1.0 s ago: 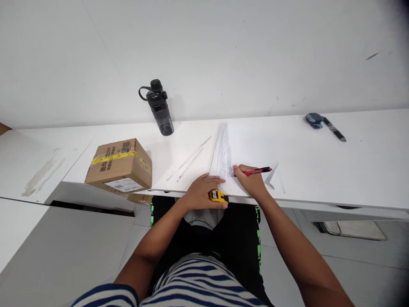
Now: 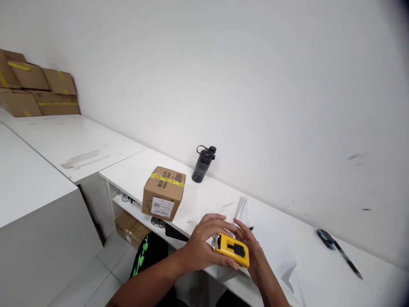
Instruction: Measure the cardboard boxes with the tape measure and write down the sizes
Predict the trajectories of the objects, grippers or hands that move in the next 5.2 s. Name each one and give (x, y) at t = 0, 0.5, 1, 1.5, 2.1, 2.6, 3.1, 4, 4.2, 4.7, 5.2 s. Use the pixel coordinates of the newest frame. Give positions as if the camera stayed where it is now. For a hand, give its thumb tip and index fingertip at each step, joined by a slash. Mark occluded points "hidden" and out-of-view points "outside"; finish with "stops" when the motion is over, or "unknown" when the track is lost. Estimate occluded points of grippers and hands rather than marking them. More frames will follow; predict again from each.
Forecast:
yellow tape measure: (232, 250) (170, 220) (181, 218) (207, 186) (201, 197) (162, 201) (162, 207) (195, 187) (202, 193) (216, 193) (217, 195)
small cardboard box with yellow tape: (164, 194) (164, 194) (164, 194) (164, 194) (164, 194) (164, 194) (164, 194) (176, 205) (181, 201) stops
left hand: (241, 282)/(234, 241) (159, 228)/(151, 223) (164, 214)/(156, 218) (150, 173)/(143, 180) (156, 169)/(147, 176) (181, 171)/(173, 175) (181, 165)/(177, 174) (154, 193)/(154, 186) (163, 182)/(167, 186) (177, 177)/(168, 187) (168, 185)/(157, 192)
right hand: (253, 240)/(233, 222) (173, 230)/(171, 214) (180, 234)/(181, 212) (209, 187)/(208, 188) (197, 204)/(202, 199) (149, 209)/(171, 189) unknown

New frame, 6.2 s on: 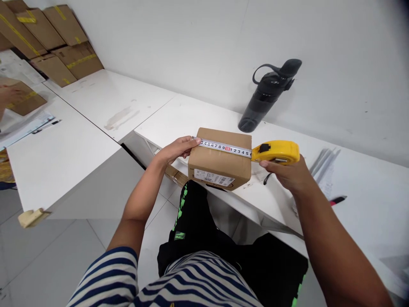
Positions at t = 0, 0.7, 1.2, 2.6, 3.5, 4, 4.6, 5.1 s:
yellow tape measure: (277, 153) (281, 151) (275, 150) (323, 244) (338, 259) (341, 258) (384, 282) (390, 289)
left hand: (202, 139)/(194, 148) (196, 141)/(188, 148) (195, 140)/(205, 127) (305, 244)/(280, 200) (256, 198)/(277, 196) (256, 209)/(276, 207) (270, 232)/(300, 235) (274, 243)/(321, 255)
right hand: (257, 163)/(260, 153) (264, 164)/(267, 150) (259, 162)/(261, 145) (331, 251)/(304, 252) (325, 257)/(304, 254) (328, 253)/(305, 253) (359, 277)/(347, 281) (362, 275)/(350, 289)

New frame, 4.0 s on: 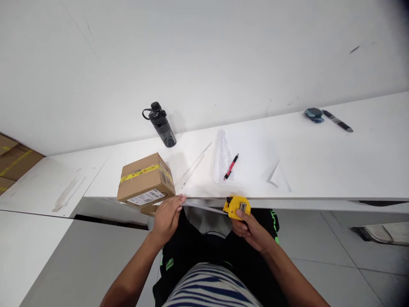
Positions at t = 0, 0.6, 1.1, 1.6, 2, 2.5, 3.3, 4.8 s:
yellow tape measure: (238, 207) (250, 208) (249, 210) (247, 211) (249, 204) (248, 208) (205, 213) (224, 199)
red and black pen: (231, 166) (231, 166) (231, 166) (231, 166) (231, 166) (231, 166) (231, 166) (245, 174)
left hand: (179, 209)/(187, 200) (186, 221)/(196, 211) (188, 227)/(199, 217) (186, 230)/(197, 220) (154, 206)/(160, 200) (166, 211)/(172, 202) (205, 217)/(202, 203) (229, 205)/(226, 191)
right hand: (235, 209)/(233, 218) (247, 213)/(254, 220) (245, 211)/(255, 225) (247, 212)/(256, 224) (250, 208)/(265, 226) (245, 212)/(259, 223) (221, 198)/(217, 197) (228, 171)/(233, 181)

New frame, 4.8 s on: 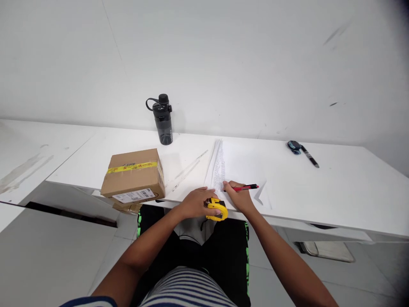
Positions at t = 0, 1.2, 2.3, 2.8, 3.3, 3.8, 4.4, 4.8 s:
yellow tape measure: (216, 209) (216, 209) (215, 242) (135, 231) (169, 168) (163, 167) (137, 240) (136, 205)
red and black pen: (241, 188) (244, 188) (217, 178) stops
left hand: (221, 215)/(219, 201) (221, 216)/(220, 201) (207, 262)/(205, 252) (102, 254)/(127, 230) (71, 191)/(68, 209) (106, 179)/(109, 192) (117, 143)/(117, 153) (132, 157)/(131, 165)
right hand: (224, 182)/(226, 192) (226, 182)/(228, 193) (223, 182)/(228, 169) (129, 244)/(138, 216) (172, 174)/(180, 154) (159, 172)/(167, 156) (103, 265)/(118, 226) (111, 218)/(125, 196)

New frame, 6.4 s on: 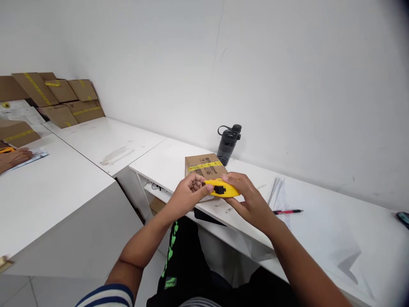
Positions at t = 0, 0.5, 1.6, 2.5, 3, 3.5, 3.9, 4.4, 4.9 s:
yellow tape measure: (221, 188) (236, 158) (244, 247) (293, 241) (281, 241) stops
red and black pen: (288, 211) (288, 211) (288, 211) (285, 209) (293, 204) (328, 243) (324, 243) (327, 244) (329, 246)
left hand: (215, 187)/(207, 186) (191, 167)/(185, 171) (233, 237)/(224, 235) (299, 253)/(293, 231) (282, 249)/(286, 235) (283, 249)/(287, 236) (285, 250)/(287, 234) stops
right hand: (227, 195)/(220, 179) (238, 161)/(230, 150) (249, 253)/(252, 240) (311, 213)/(302, 207) (316, 218)/(307, 213) (306, 221)/(304, 235) (300, 223)/(311, 242) (303, 223)/(313, 243) (306, 224)/(312, 243)

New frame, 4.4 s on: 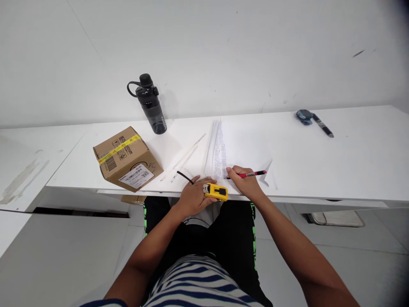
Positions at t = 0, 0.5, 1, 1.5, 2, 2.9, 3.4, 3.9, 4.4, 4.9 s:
yellow tape measure: (216, 191) (217, 191) (216, 191) (216, 191) (216, 191) (215, 193) (197, 156) (207, 169) (167, 206) (142, 218)
red and black pen: (247, 175) (248, 175) (249, 175) (249, 174) (248, 174) (239, 172) (223, 154) (252, 153) (233, 165) (167, 190)
stack of white paper sheets: (237, 155) (237, 155) (237, 155) (237, 155) (237, 155) (237, 155) (237, 155) (234, 160) (219, 190) (194, 226)
right hand: (226, 169)/(236, 181) (228, 169)/(236, 181) (228, 169)/(239, 181) (228, 168)/(234, 180) (229, 169)/(240, 180) (231, 163)/(230, 155) (213, 158)/(215, 145) (244, 153)/(247, 146) (235, 161)/(229, 154) (146, 243)/(143, 206)

